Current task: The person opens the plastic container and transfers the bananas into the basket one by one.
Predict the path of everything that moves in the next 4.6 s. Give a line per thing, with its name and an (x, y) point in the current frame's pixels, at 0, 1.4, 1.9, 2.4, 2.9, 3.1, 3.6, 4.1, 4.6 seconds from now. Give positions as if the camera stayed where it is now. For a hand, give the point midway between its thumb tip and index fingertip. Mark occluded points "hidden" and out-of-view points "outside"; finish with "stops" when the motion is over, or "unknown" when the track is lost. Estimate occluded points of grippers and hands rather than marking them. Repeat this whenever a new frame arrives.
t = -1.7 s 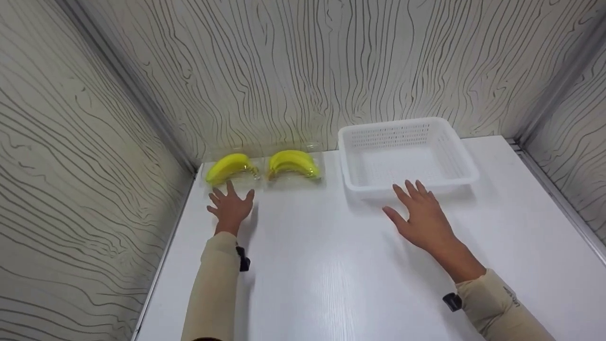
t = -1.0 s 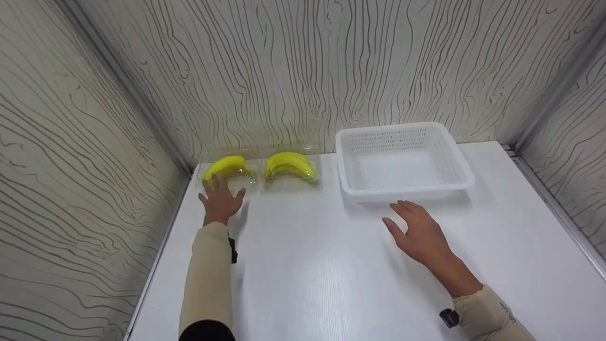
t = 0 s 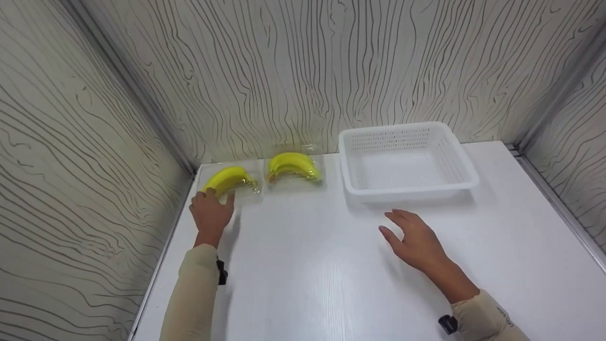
clear plastic clamshell container: (232, 183) (227, 193) (231, 216) (239, 218) (250, 222) (255, 222) (277, 223) (298, 226) (317, 231)
yellow banana: (230, 174) (225, 184) (230, 206) (236, 208) (247, 211) (252, 212) (275, 213) (297, 217) (317, 222)
left hand: (230, 201) (199, 214) (199, 226) (213, 217) (224, 222) (230, 221) (254, 222) (275, 224) (292, 227)
right hand: (391, 230) (300, 233) (286, 224) (273, 216) (280, 218) (285, 218) (310, 221) (333, 225) (353, 231)

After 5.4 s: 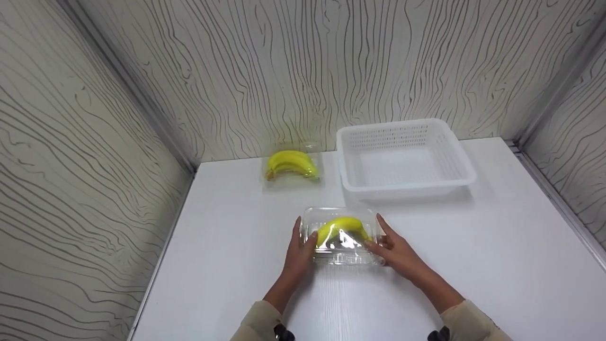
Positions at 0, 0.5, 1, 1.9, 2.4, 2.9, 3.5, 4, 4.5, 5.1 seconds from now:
right hand: (380, 236) (382, 238) (383, 240) (382, 241) (382, 241) (381, 240) (380, 239) (376, 237) (348, 251) (335, 250)

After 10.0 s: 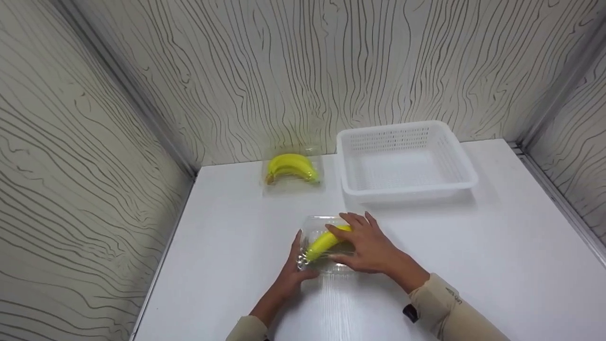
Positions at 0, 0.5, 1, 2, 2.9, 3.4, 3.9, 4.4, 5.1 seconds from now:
right hand: (335, 251) (334, 251) (334, 253) (334, 252) (334, 252) (334, 252) (334, 251) (346, 252) (353, 252)

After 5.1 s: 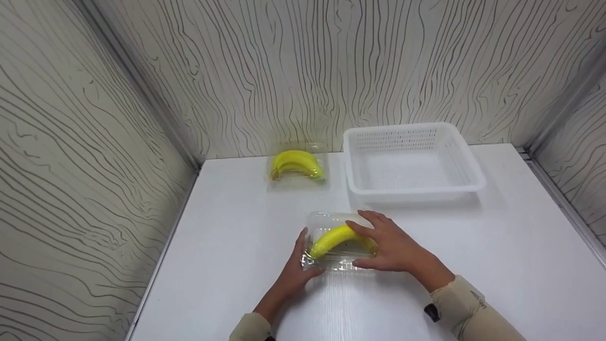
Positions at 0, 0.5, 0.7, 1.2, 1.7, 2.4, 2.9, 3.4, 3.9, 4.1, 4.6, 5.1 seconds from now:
right hand: (357, 251) (357, 249) (357, 247) (357, 246) (358, 245) (358, 240) (358, 239) (357, 242) (362, 242) (362, 245) (365, 236) (387, 196)

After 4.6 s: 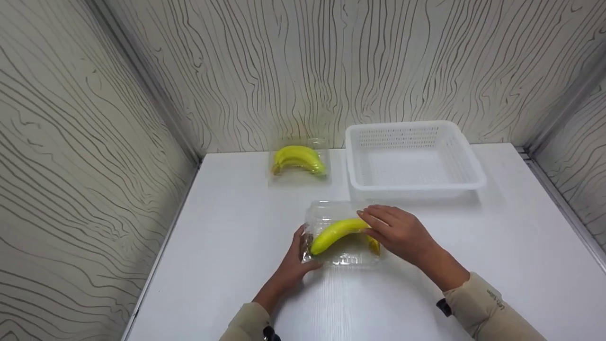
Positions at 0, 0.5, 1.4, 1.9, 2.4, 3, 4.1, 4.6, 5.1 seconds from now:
right hand: (367, 231) (390, 193) (393, 182) (394, 193) (350, 237) stops

